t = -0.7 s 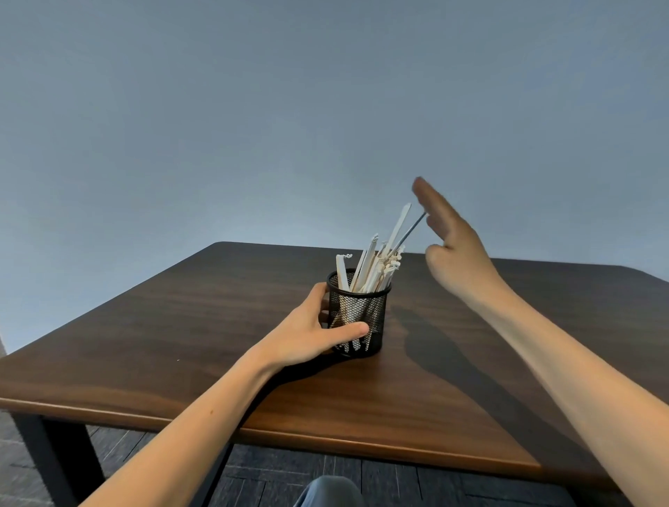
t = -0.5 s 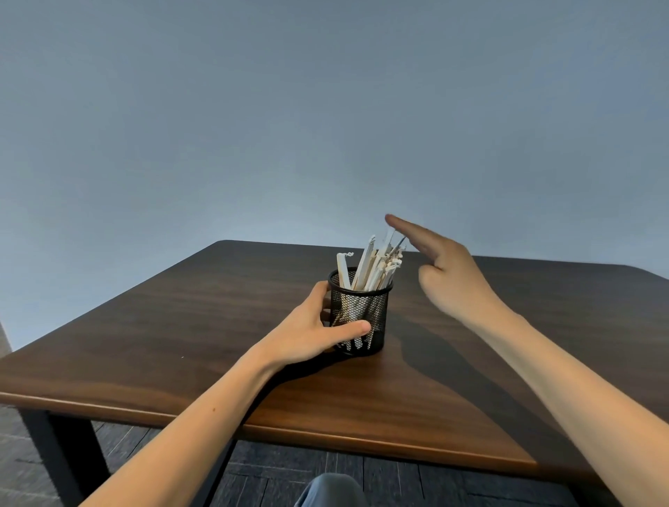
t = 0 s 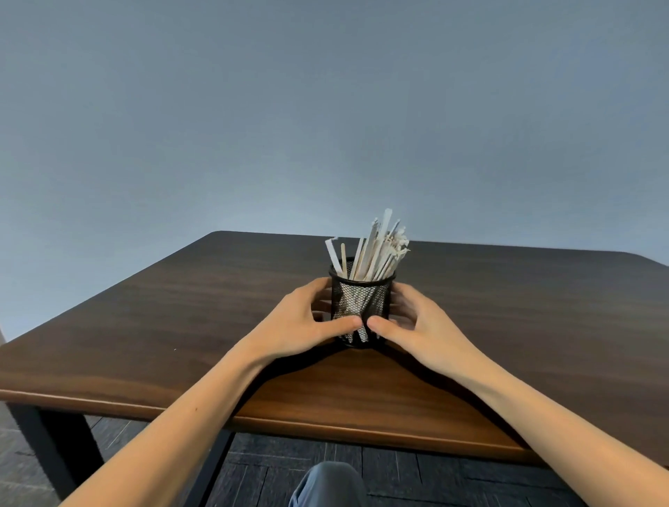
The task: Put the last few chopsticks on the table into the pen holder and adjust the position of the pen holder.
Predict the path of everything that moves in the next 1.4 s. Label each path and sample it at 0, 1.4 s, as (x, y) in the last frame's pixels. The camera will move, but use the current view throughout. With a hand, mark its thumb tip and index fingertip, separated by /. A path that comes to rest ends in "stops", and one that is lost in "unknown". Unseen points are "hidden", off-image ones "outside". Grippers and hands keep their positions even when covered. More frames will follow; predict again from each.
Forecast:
black mesh pen holder: (361, 304) (486, 268)
left hand: (361, 318)/(349, 284) (492, 278)/(470, 254)
right hand: (368, 318)/(373, 282) (493, 279)/(499, 257)

